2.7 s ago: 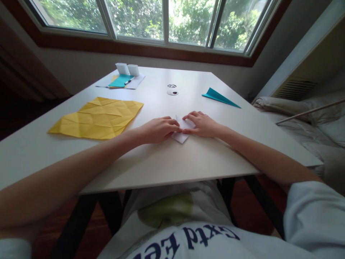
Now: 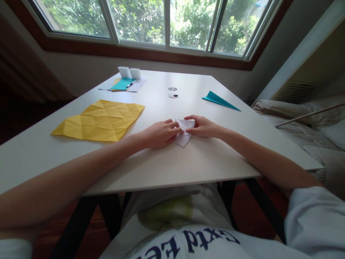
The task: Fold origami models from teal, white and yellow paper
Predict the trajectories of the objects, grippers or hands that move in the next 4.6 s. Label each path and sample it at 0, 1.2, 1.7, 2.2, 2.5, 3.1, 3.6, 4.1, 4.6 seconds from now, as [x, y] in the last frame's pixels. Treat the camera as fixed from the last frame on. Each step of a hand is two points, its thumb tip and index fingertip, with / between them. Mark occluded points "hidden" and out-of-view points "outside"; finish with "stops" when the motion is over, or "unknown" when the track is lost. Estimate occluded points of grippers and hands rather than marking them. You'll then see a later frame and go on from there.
folded white paper: [185, 132] [180, 119] [180, 130] stops
left hand: [175, 135]/[182, 134] [175, 120]/[175, 119] [170, 127]/[174, 130] [170, 128]/[176, 131] [172, 131]/[177, 130] [173, 134]/[178, 135] [174, 135]/[181, 136] stops
right hand: [185, 131]/[184, 119] [191, 120]/[188, 119] [193, 131]/[187, 133] [192, 132]/[187, 133] [191, 132]/[186, 133] [188, 127]/[188, 127] [186, 125]/[189, 124] [185, 126]/[188, 125] [178, 136]/[187, 125]

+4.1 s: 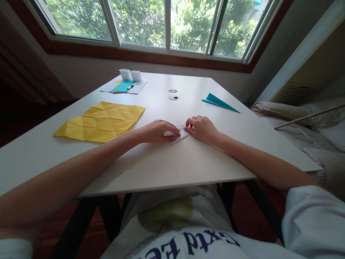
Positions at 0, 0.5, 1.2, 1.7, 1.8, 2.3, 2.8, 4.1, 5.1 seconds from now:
left hand: [176, 138]/[181, 138] [175, 138]/[180, 137] [174, 136]/[179, 137] [173, 136]/[180, 137] [173, 135]/[180, 137] [174, 139]/[181, 138] [175, 140]/[181, 138] [173, 138]/[176, 138] [174, 130]/[176, 130]
right hand: [185, 128]/[188, 127] [178, 138]/[187, 127] [176, 138]/[187, 127] [177, 136]/[187, 127] [179, 136]/[187, 128] [188, 129]/[187, 128] [188, 129]/[187, 127] [189, 147]/[182, 133] [186, 130]/[185, 132]

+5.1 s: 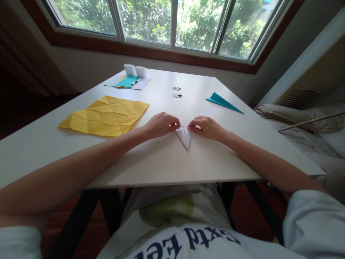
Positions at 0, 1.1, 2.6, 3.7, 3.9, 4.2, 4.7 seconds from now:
left hand: [178, 127]/[179, 128] [178, 128]/[178, 123] [178, 132]/[180, 134] [176, 132]/[179, 133] [178, 130]/[178, 131] [179, 128]/[176, 131] [187, 124]/[181, 126]
right hand: [190, 128]/[188, 130] [191, 130]/[191, 126] [192, 133]/[189, 133] [191, 133]/[198, 132] [192, 131]/[196, 129] [192, 128]/[194, 129] [188, 126]/[193, 132]

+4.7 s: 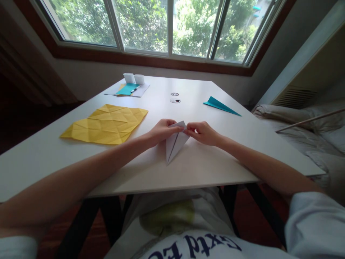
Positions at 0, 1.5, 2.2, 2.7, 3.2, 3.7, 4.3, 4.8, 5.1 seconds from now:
folded white paper: [176, 140] [181, 136] [184, 135] [182, 131] [180, 126] [179, 128] [182, 133] stops
left hand: [184, 129]/[179, 131] [179, 131]/[178, 130] [182, 130]/[179, 128] [178, 125]/[175, 123] [175, 123]/[172, 121] [175, 125]/[173, 122] [178, 124]/[175, 128] [177, 131]/[170, 132] [174, 129]/[169, 132]
right hand: [186, 131]/[191, 136] [188, 124]/[188, 126] [184, 133]/[188, 126] [192, 132]/[189, 124] [192, 135]/[188, 118] [192, 133]/[188, 125] [191, 129]/[186, 128] [193, 126]/[194, 130] [193, 129]/[194, 131]

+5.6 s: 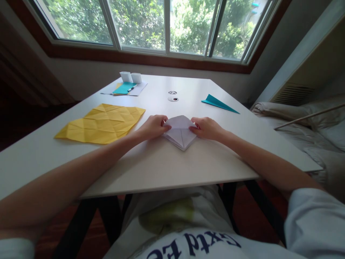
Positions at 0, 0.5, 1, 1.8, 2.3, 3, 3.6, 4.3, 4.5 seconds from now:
folded white paper: [181, 132] [181, 133] [180, 131] [181, 140] [182, 141] [183, 148] [183, 147] [183, 141] [184, 141]
left hand: [171, 127]/[166, 129] [170, 128]/[166, 128] [169, 131]/[170, 128] [174, 133]/[176, 133] [176, 136]/[178, 126] [176, 147]/[181, 129] [178, 146]/[180, 130] [179, 132]/[179, 134] [180, 137]/[179, 134]
right hand: [191, 128]/[192, 127] [192, 129]/[191, 127] [188, 128]/[194, 129] [188, 133]/[185, 133] [185, 139]/[180, 127] [187, 149]/[180, 131] [186, 146]/[180, 131] [187, 131]/[184, 128] [186, 136]/[184, 128]

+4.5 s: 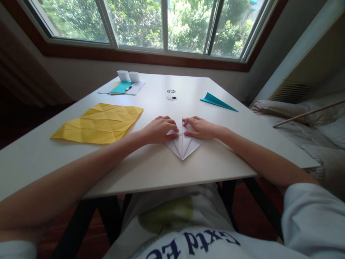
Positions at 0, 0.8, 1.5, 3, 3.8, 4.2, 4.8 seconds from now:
folded white paper: [182, 140] [183, 141] [181, 135] stops
left hand: [178, 136]/[178, 133] [182, 143]/[179, 132] [180, 142]/[178, 132] [177, 131]/[172, 127] [169, 135]/[162, 134] [174, 130]/[163, 136] [175, 134]/[166, 135]
right hand: [185, 134]/[182, 127] [185, 137]/[182, 126] [183, 133]/[182, 128] [183, 145]/[179, 128] stops

